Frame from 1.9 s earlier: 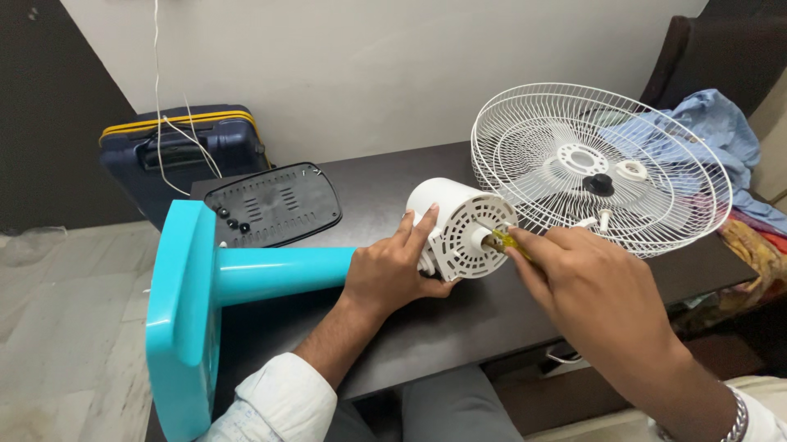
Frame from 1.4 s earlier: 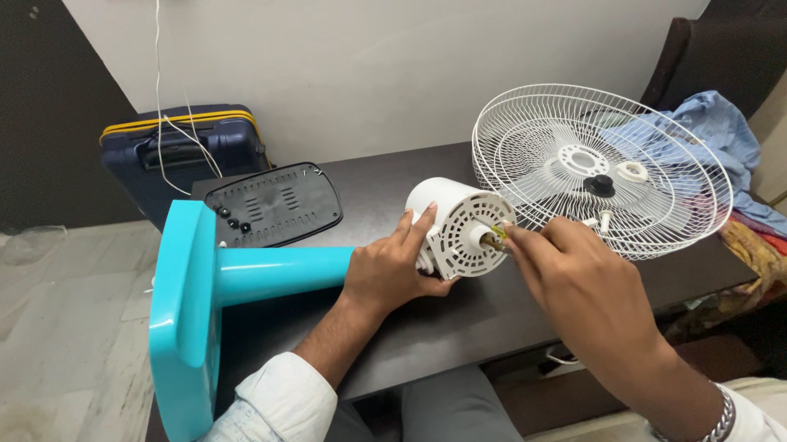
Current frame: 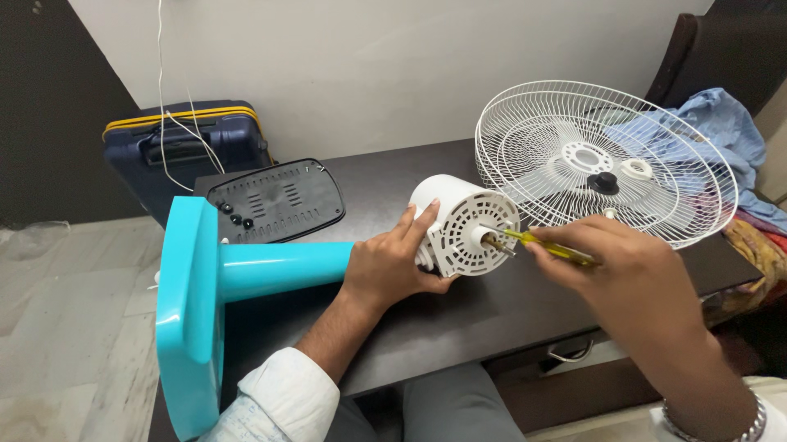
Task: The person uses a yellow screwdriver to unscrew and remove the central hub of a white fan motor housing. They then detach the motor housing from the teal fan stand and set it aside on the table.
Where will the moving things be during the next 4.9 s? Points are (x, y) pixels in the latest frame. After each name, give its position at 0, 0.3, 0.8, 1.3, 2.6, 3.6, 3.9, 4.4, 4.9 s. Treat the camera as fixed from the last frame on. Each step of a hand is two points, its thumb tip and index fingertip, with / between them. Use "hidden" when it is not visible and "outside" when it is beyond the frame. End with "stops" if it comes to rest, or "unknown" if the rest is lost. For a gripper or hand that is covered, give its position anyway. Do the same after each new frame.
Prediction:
yellow screwdriver: (544, 244) (532, 239) (525, 238) (526, 238) (526, 196) (563, 182) (576, 167) (537, 173) (517, 168)
white fan motor housing: (465, 225) (465, 226) (464, 225) (466, 226) (471, 229) (476, 228) (479, 231) stops
teal fan stand: (225, 279) (225, 279) (225, 279) (225, 279) (207, 274) stops
left hand: (453, 275)/(436, 201) (456, 277)/(436, 201) (457, 276)/(436, 202) (455, 276)/(438, 201) (447, 257)/(436, 177) (487, 266)/(461, 182) (484, 278)/(468, 186) (485, 289)/(472, 196) (484, 289)/(470, 202)
right hand: (539, 260)/(538, 239) (524, 250)/(531, 235) (524, 255)/(525, 229) (526, 257)/(526, 231) (501, 243)/(504, 186) (552, 181)/(536, 181) (592, 152)/(588, 140) (531, 174)/(561, 127) (508, 172)/(535, 119)

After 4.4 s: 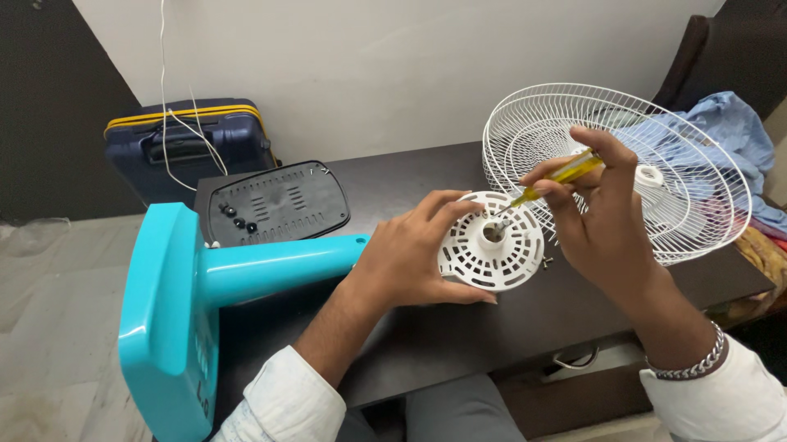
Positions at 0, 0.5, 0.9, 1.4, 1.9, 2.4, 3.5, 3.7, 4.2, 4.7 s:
yellow screwdriver: (547, 183) (527, 178) (525, 177) (515, 178) (507, 171) (498, 149) (497, 145) (492, 144) (494, 137) (496, 137)
left hand: (491, 303)/(478, 205) (490, 302)/(476, 211) (491, 301)/(475, 210) (491, 301)/(478, 211) (482, 235)/(483, 198) (484, 186)/(485, 178) (482, 170)/(491, 154) (483, 172)/(486, 164) (485, 150)/(494, 141) (494, 149)/(495, 121)
right hand: (541, 184)/(574, 136) (517, 182)/(547, 127) (515, 180)/(543, 127) (505, 183)/(523, 125) (503, 180)/(503, 123) (493, 161)/(489, 96) (485, 127)/(482, 86) (489, 124)/(483, 93) (485, 117)/(478, 77) (493, 114)/(485, 94)

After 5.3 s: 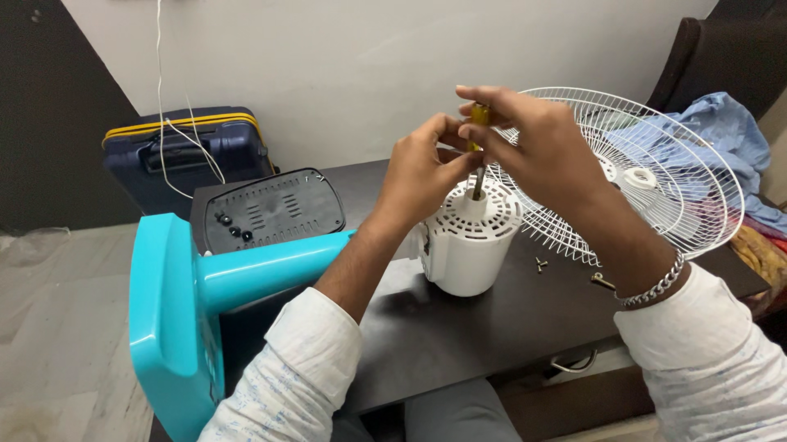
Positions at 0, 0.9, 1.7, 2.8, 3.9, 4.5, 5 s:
yellow screwdriver: (476, 142) (478, 147) (481, 146) (477, 148) (476, 149) (470, 149) (492, 171)
left hand: (478, 151)/(472, 137) (482, 167)/(474, 153) (494, 166)/(473, 150) (486, 164)/(469, 156) (484, 168)/(484, 147) (476, 263)/(451, 167) (489, 293)/(459, 184)
right hand: (469, 131)/(460, 87) (475, 127)/(473, 70) (480, 125)/(469, 91) (472, 137)/(475, 74) (470, 131)/(476, 85) (449, 144)/(450, 78) (490, 166)/(489, 123)

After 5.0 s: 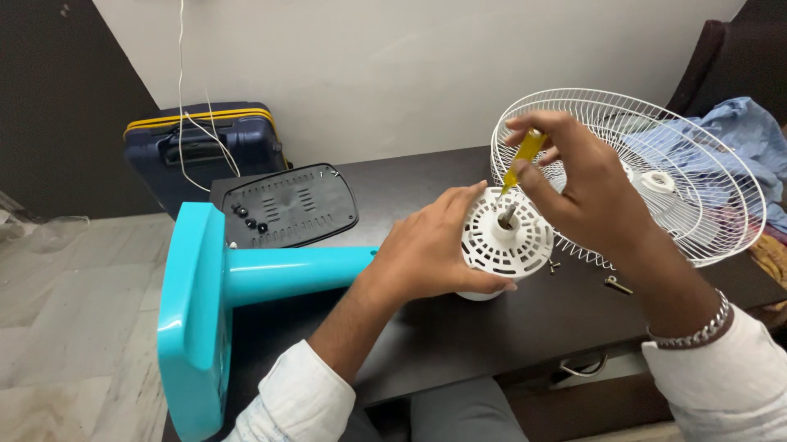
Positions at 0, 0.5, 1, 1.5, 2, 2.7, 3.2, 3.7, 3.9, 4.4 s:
yellow screwdriver: (516, 169) (526, 179) (585, 136) (551, 221) (533, 236) (532, 243) (517, 258) (538, 257) (529, 256) (522, 256)
white fan motor housing: (503, 241) (507, 240) (505, 242) (503, 241) (481, 244) (479, 237) (472, 235) (471, 235) (470, 237) (479, 240)
teal fan stand: (229, 281) (227, 282) (227, 282) (237, 281) (245, 275) (243, 274) (240, 276) (240, 276) (240, 276) (248, 275)
left hand: (508, 292)/(479, 182) (509, 300)/(481, 186) (506, 302)/(480, 187) (490, 297)/(488, 188) (466, 289)/(478, 208) (460, 319)/(486, 198) (457, 271)/(481, 237) (457, 267)/(464, 239) (455, 269)/(462, 243) (466, 271)/(486, 242)
right hand: (515, 164)/(516, 121) (530, 178)/(531, 147) (561, 141)/(556, 128) (518, 284)/(537, 211) (492, 275)/(526, 231) (496, 267)/(523, 231) (494, 266)/(514, 242) (494, 284)/(515, 244) (484, 275)/(511, 254) (485, 273)/(510, 266)

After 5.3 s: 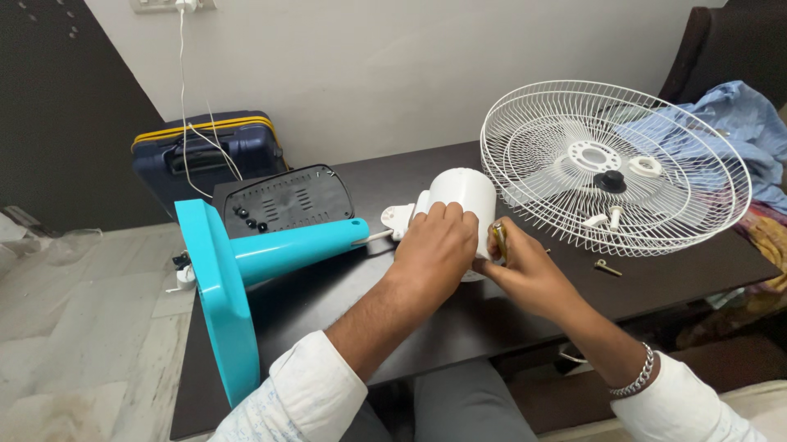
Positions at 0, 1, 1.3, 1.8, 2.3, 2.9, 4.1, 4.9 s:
yellow screwdriver: (500, 242) (511, 225) (509, 228) (475, 231) (476, 220) (510, 223) (524, 212) (486, 217)
white fan motor housing: (464, 219) (452, 219) (452, 219) (440, 217) (443, 215) (445, 213) (452, 221) (459, 227)
teal fan stand: (243, 266) (243, 266) (243, 266) (243, 266) (243, 266) (243, 266) (243, 266) (226, 271)
left hand: (456, 253)/(460, 235) (432, 270)/(420, 237) (424, 261)/(420, 239) (428, 263)/(421, 244) (427, 255)/(424, 233) (432, 279)/(432, 210) (445, 260)/(424, 193) (452, 258)/(430, 186)
right hand: (471, 264)/(497, 253) (474, 249)/(496, 228) (471, 250)/(497, 228) (446, 253)/(455, 202) (450, 247)/(469, 205) (484, 227)/(503, 222) (480, 212)/(501, 213) (476, 229)/(461, 213)

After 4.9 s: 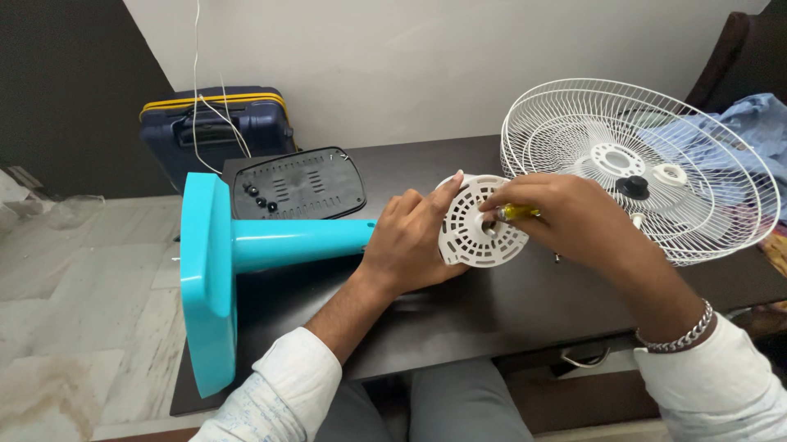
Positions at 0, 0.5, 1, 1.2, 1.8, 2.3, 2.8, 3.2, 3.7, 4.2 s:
yellow screwdriver: (512, 212) (495, 200) (489, 203) (488, 201) (484, 196) (496, 184) (494, 199) (502, 205) (497, 206) (497, 214)
right hand: (501, 224)/(485, 207) (495, 217)/(491, 191) (496, 219)/(487, 194) (496, 216)/(485, 190) (491, 219)/(482, 187) (492, 203)/(480, 178) (493, 218)/(461, 187) (502, 206)/(474, 190) (497, 215)/(476, 192) (497, 219)/(481, 205)

